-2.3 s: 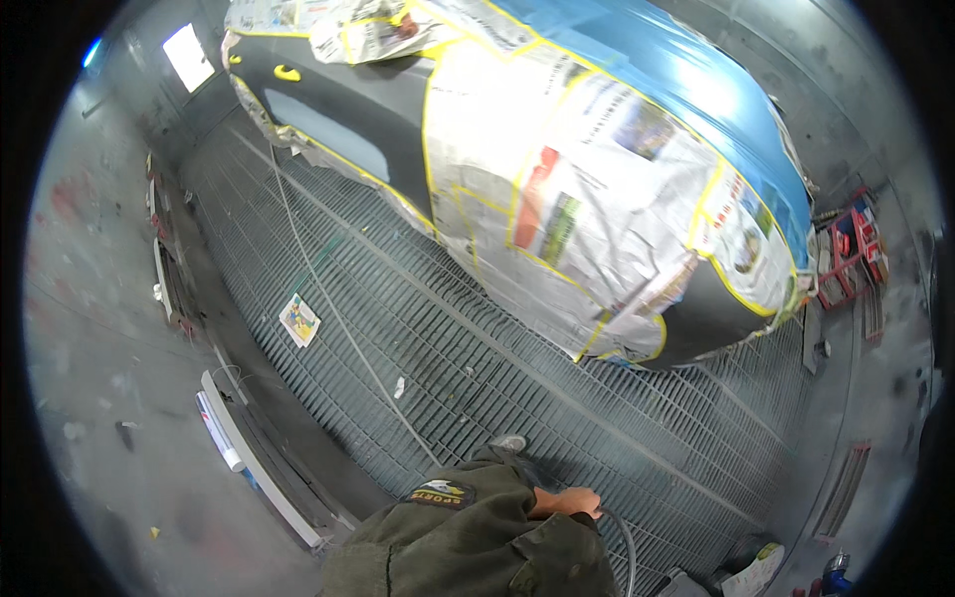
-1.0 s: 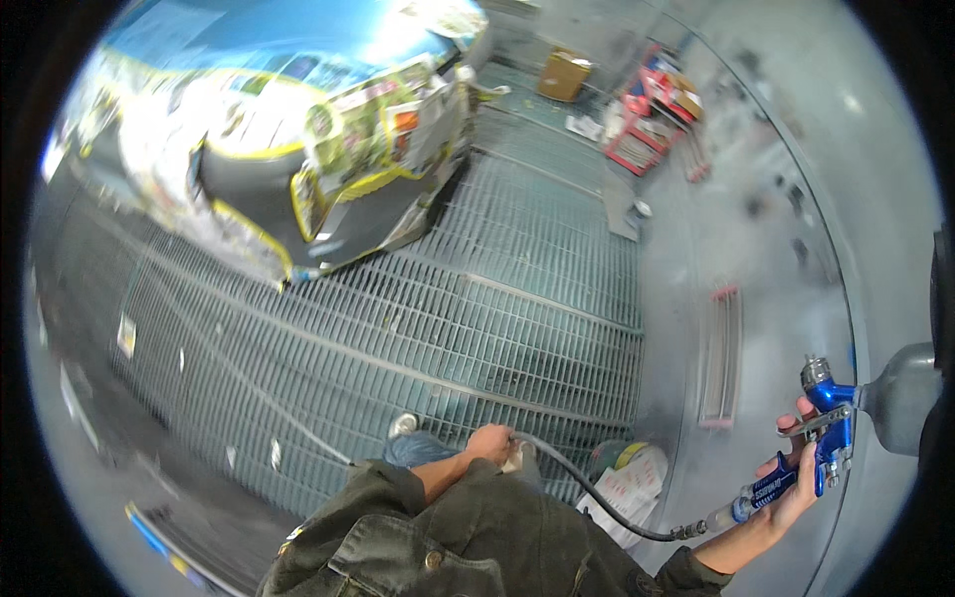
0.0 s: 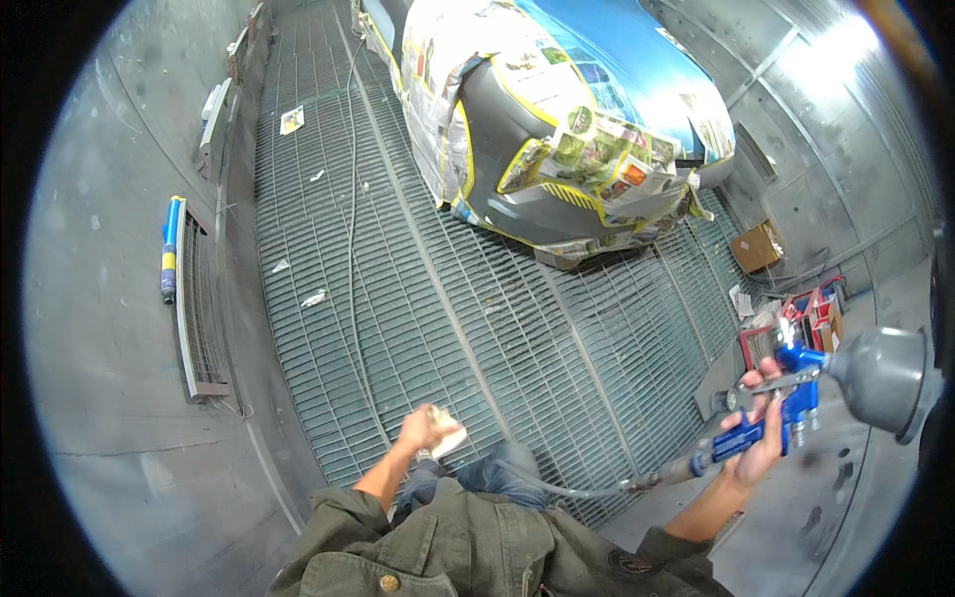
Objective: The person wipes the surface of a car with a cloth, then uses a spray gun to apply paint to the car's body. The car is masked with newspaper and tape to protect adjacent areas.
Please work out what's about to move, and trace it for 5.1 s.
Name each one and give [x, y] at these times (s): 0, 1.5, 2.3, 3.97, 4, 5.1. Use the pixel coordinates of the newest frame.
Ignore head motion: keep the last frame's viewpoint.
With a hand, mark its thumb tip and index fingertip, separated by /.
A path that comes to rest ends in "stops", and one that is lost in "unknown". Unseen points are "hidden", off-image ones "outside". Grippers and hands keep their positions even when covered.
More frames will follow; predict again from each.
blue spray gun with gray cup: [803, 370] [570, 211] [569, 251] [558, 309] [556, 309] [544, 297]
cream wiping cloth: [445, 433] [474, 89] [523, 131] [509, 227] [500, 224] [482, 229]
gray air hose: [537, 484] hidden [504, 257] hidden hidden hidden
left hand: [454, 427]/[433, 410] [487, 95]/[474, 84] [528, 148]/[538, 136] [507, 237]/[523, 237] [496, 234]/[511, 235] [486, 234]/[484, 233]
right hand: [779, 396]/[772, 367] [549, 220]/[548, 225] [556, 252]/[552, 263] [549, 314]/[543, 311] [548, 314]/[542, 311] [538, 301]/[531, 300]

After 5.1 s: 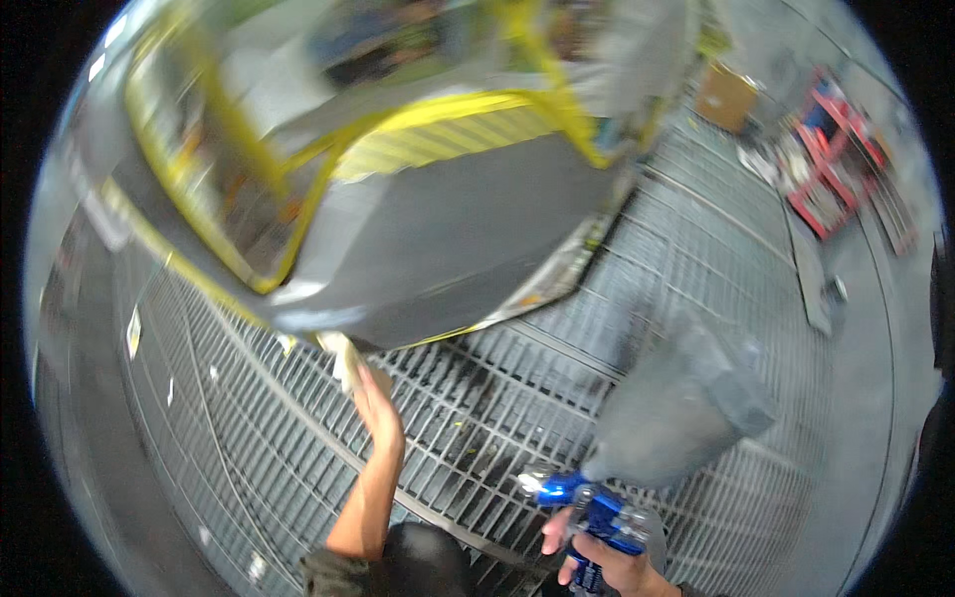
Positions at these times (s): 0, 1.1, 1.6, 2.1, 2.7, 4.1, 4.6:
blue spray gun with gray cup: [588, 493] hidden [850, 46] [766, 35] [721, 18] [692, 30] [674, 37]
cream wiping cloth: [346, 360] [789, 73] outside [665, 3] outside [682, 1] [659, 16]
gray air hose: hidden hidden hidden [765, 16] [716, 3] [747, 89] [697, 100]
left hand: [357, 368]/[361, 360] [785, 52]/[765, 65] [685, 3]/outside [679, 14]/[676, 17] [668, 2]/[660, 3] [679, 10]/outside [659, 21]/[663, 8]

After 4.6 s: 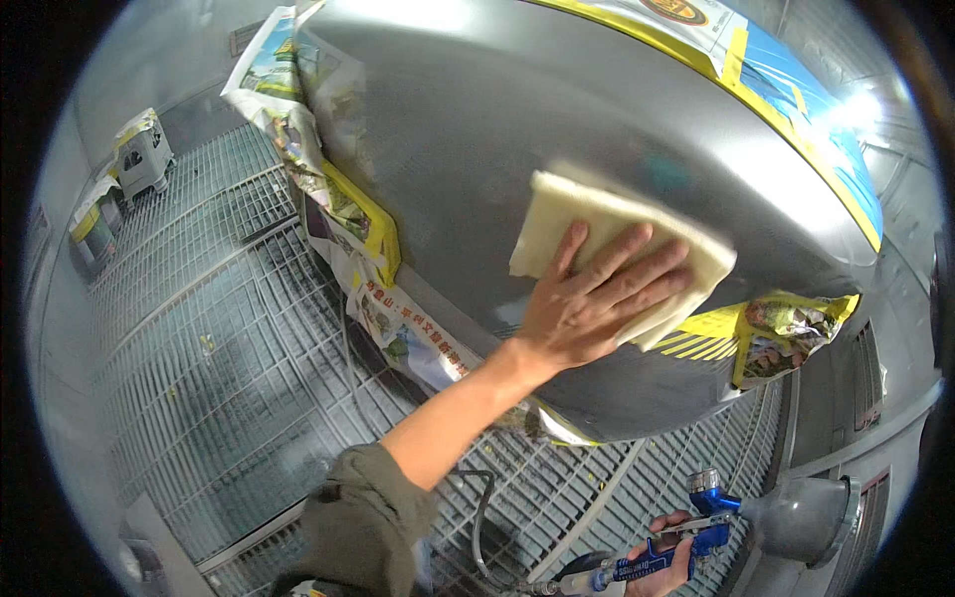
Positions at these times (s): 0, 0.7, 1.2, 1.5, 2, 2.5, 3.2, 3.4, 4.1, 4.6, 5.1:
blue spray gun with gray cup: [719, 515] [680, 537] [680, 540] [686, 544] [687, 535] [694, 526] [675, 540] [704, 550] [783, 526] [774, 521] [773, 530]
cream wiping cloth: [619, 254] [500, 303] [541, 371] [657, 373] [616, 409] [764, 346] [796, 305] [851, 240] [837, 226] [780, 319] [654, 415]
gray air hose: [480, 515] [488, 504] [507, 509] [553, 538] [628, 546] [638, 560] [632, 549] [660, 545] [754, 522] [751, 517] [731, 531]
left hand: [653, 310]/[686, 277] [544, 329]/[522, 283] [572, 400]/[575, 368] [649, 416]/[686, 393] [596, 431]/[628, 430] [750, 362]/[762, 347] [778, 329]/[788, 319] [835, 267]/[847, 247] [827, 258]/[829, 232] [770, 339]/[779, 327] [645, 429]/[660, 417]
right hand: [688, 535]/[670, 521] [651, 554]/[636, 536] [650, 560]/[635, 543] [660, 564]/[648, 541] [670, 552]/[659, 535] [680, 541]/[674, 525] [664, 546]/[657, 536] [695, 553]/[685, 542] [779, 534]/[765, 523] [773, 529]/[755, 522] [766, 538]/[753, 532]

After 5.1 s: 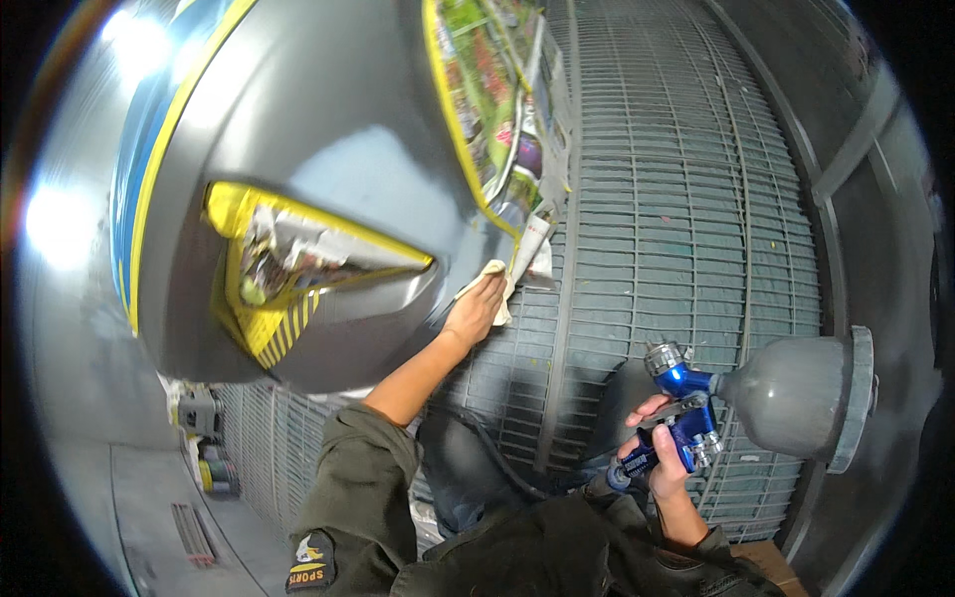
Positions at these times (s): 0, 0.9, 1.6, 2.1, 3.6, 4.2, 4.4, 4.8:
blue spray gun with gray cup: [695, 394] [542, 411] [601, 489] [486, 450] [625, 442] [632, 444] [714, 451] [608, 430]
cream wiping cloth: [489, 290] [352, 383] [405, 377] [442, 473] [390, 372] [475, 463] [430, 428] [443, 408]
gray air hose: [495, 455] [409, 468] [421, 461] [417, 512] [473, 426] [460, 437] [491, 478] [458, 472]
left hand: [487, 311]/[501, 283] [355, 400]/[371, 378] [418, 395]/[411, 392] [452, 468]/[461, 452] [401, 389]/[417, 370] [497, 474]/[510, 456] [470, 443]/[471, 431] [434, 382]/[445, 392]
right hand: [658, 427]/[644, 410] [533, 451]/[514, 426] [591, 499]/[576, 466] [473, 476]/[481, 444] [613, 464]/[606, 437] [630, 474]/[608, 438] [688, 470]/[686, 437] [593, 457]/[595, 437]

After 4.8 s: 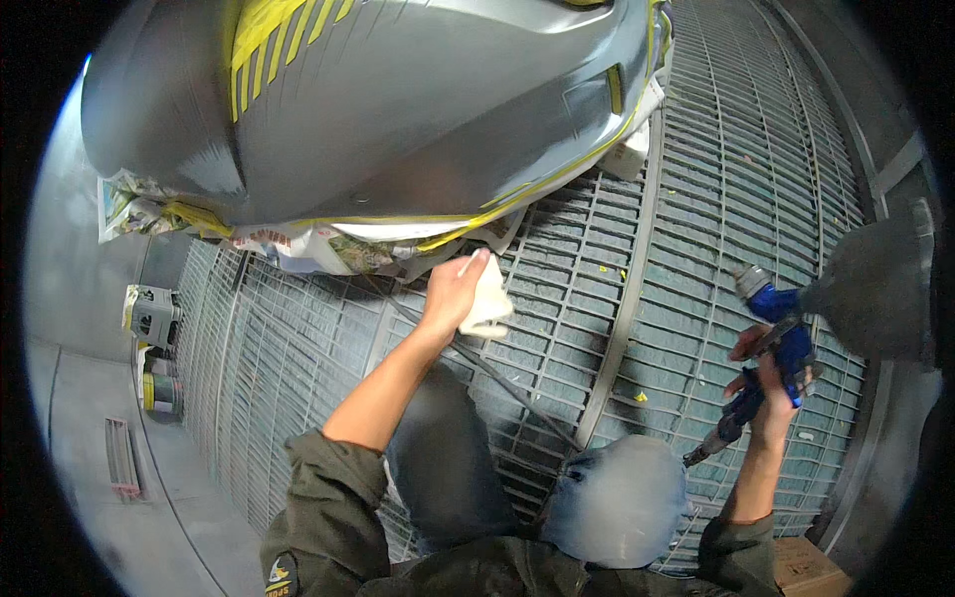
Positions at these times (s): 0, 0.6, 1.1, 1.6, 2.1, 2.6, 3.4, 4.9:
blue spray gun with gray cup: [785, 313] [755, 327] [909, 273] [929, 260] [569, 330] [723, 201] [609, 270] [796, 12]
cream wiping cloth: [486, 298] [492, 288] [511, 438] [447, 377] [385, 430] [460, 444] [477, 437] [491, 411]
gray air hose: [515, 394] [494, 402] [479, 371] [622, 413] [391, 381] [558, 441] [415, 350] [736, 389]
left hand: [485, 252]/[493, 275] [509, 258]/[505, 262] [530, 432]/[552, 417] [462, 373]/[466, 359] [438, 465]/[457, 445] [470, 448]/[488, 419] [474, 434]/[496, 403] [499, 385]/[503, 346]
right hand: [766, 356]/[756, 333] [732, 374]/[724, 346] [888, 313]/[864, 274] [909, 286]/[898, 256] [567, 369]/[554, 348] [709, 232]/[713, 251] [607, 315]/[592, 256] [796, 36]/[803, 66]

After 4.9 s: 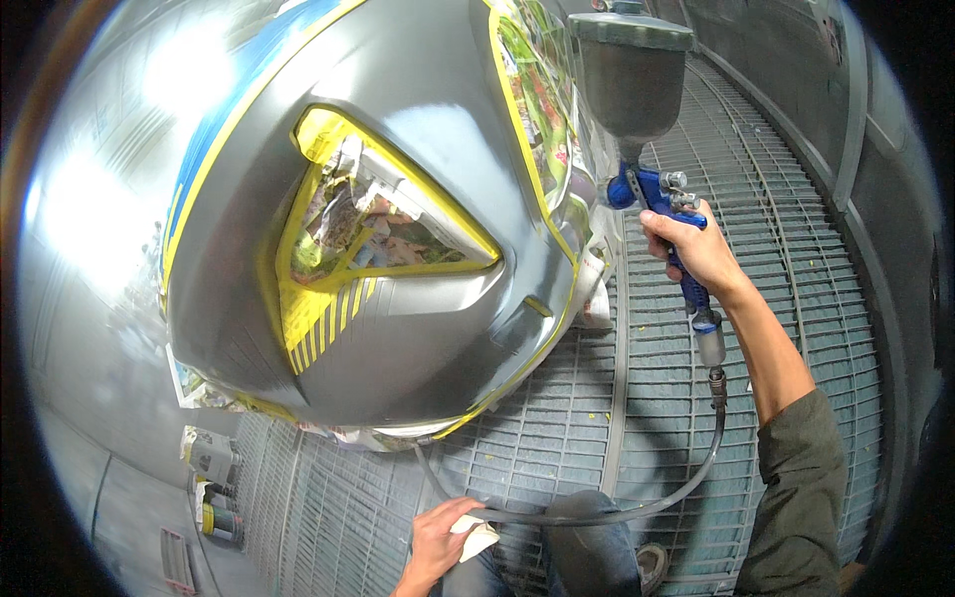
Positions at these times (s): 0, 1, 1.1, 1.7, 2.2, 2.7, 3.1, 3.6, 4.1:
blue spray gun with gray cup: [642, 182] [578, 112] [520, 91] [606, 40] [601, 5] outside outside outside outside
cream wiping cloth: [476, 537] [457, 535] [455, 534] [461, 528] [416, 556] [291, 571] [295, 563] [313, 559] [333, 549]
gray air hose: [604, 518] [593, 536] [589, 543] [584, 489] [467, 589] outside outside [249, 586] [422, 440]
left hand: [482, 522]/[478, 502] [456, 518]/[457, 501] [451, 517]/[454, 502] [458, 510]/[455, 495] [418, 540]/[421, 524] [303, 555]/[316, 540] [303, 545]/[318, 527] [322, 536]/[335, 517] [342, 524]/[353, 508]
right hand: [643, 216]/[659, 238] [606, 147]/[585, 161] [561, 134]/[538, 169] [605, 61]/[615, 84] [607, 24]/[599, 51] outside outside/[507, 2] outside outside

